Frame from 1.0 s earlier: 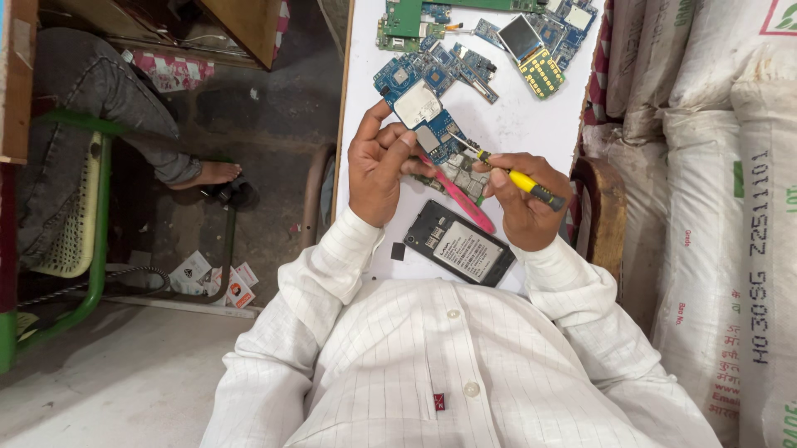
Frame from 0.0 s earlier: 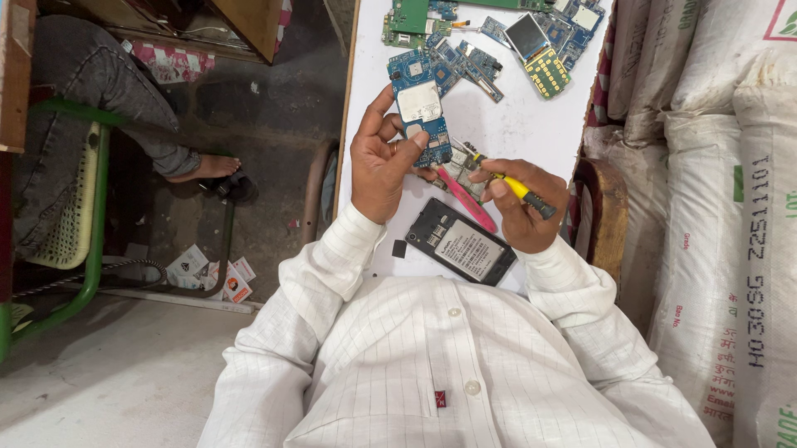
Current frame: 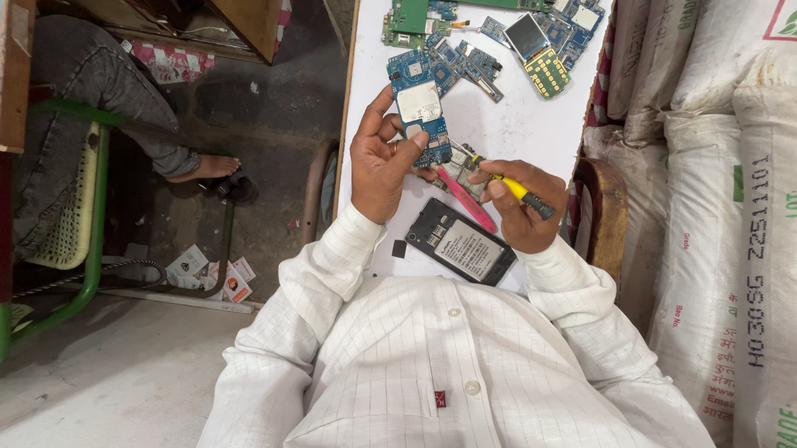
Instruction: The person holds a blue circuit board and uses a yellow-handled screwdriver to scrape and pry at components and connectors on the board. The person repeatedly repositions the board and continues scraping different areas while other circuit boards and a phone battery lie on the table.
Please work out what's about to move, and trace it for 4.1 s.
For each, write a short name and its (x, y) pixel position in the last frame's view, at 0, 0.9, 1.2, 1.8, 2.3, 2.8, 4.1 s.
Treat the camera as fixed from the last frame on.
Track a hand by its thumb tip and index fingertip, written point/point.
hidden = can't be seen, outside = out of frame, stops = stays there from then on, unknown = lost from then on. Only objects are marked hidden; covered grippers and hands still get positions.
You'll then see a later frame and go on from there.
yellow-handled screwdriver: (508, 184) (503, 186) (503, 185) (507, 183) (504, 184) (497, 189) (486, 191)
left hand: (423, 137)/(398, 82) (426, 141)/(393, 83) (429, 149)/(399, 90) (430, 151)/(400, 94) (415, 129)/(380, 79) (414, 128)/(379, 79) (420, 131)/(391, 82)
right hand: (494, 182)/(485, 165) (490, 182)/(482, 169) (491, 181)/(483, 169) (496, 174)/(486, 166) (490, 177)/(482, 167) (488, 181)/(480, 175) (472, 185)/(466, 172)

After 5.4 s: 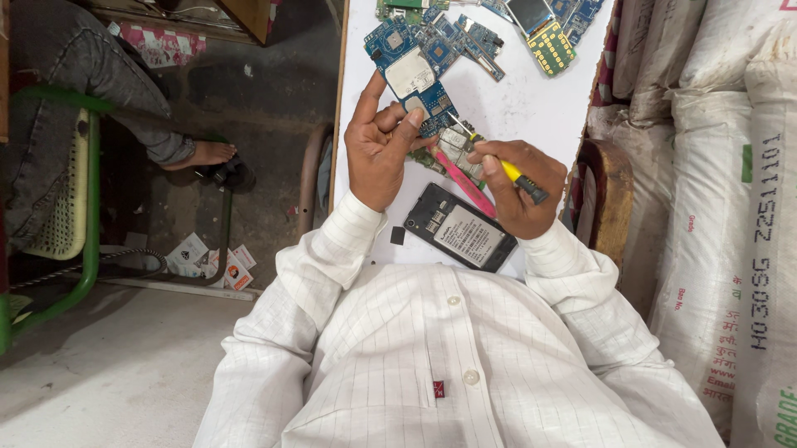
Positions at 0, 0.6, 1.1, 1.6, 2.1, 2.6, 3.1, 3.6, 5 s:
blue circuit board with silver shield: (411, 77) (411, 77) (410, 77) (410, 77) (409, 78) (408, 79) (441, 106) (459, 122) (421, 127)
yellow-handled screwdriver: (501, 163) (495, 167) (512, 156) (527, 147) (500, 162) (505, 163) (509, 144) (494, 148) (526, 132)
left hand: (418, 116)/(389, 63) (419, 116)/(390, 62) (418, 116)/(389, 63) (417, 115)/(387, 63) (420, 117)/(388, 67) (419, 116)/(387, 65) (435, 134)/(427, 94) (449, 142)/(454, 119) (454, 154)/(434, 103)
right hand: (486, 159)/(478, 148) (485, 159)/(477, 147) (501, 149)/(489, 139) (511, 143)/(499, 133) (487, 158)/(477, 147) (495, 155)/(484, 147) (492, 144)/(486, 133) (475, 146)/(474, 143) (525, 140)/(510, 116)

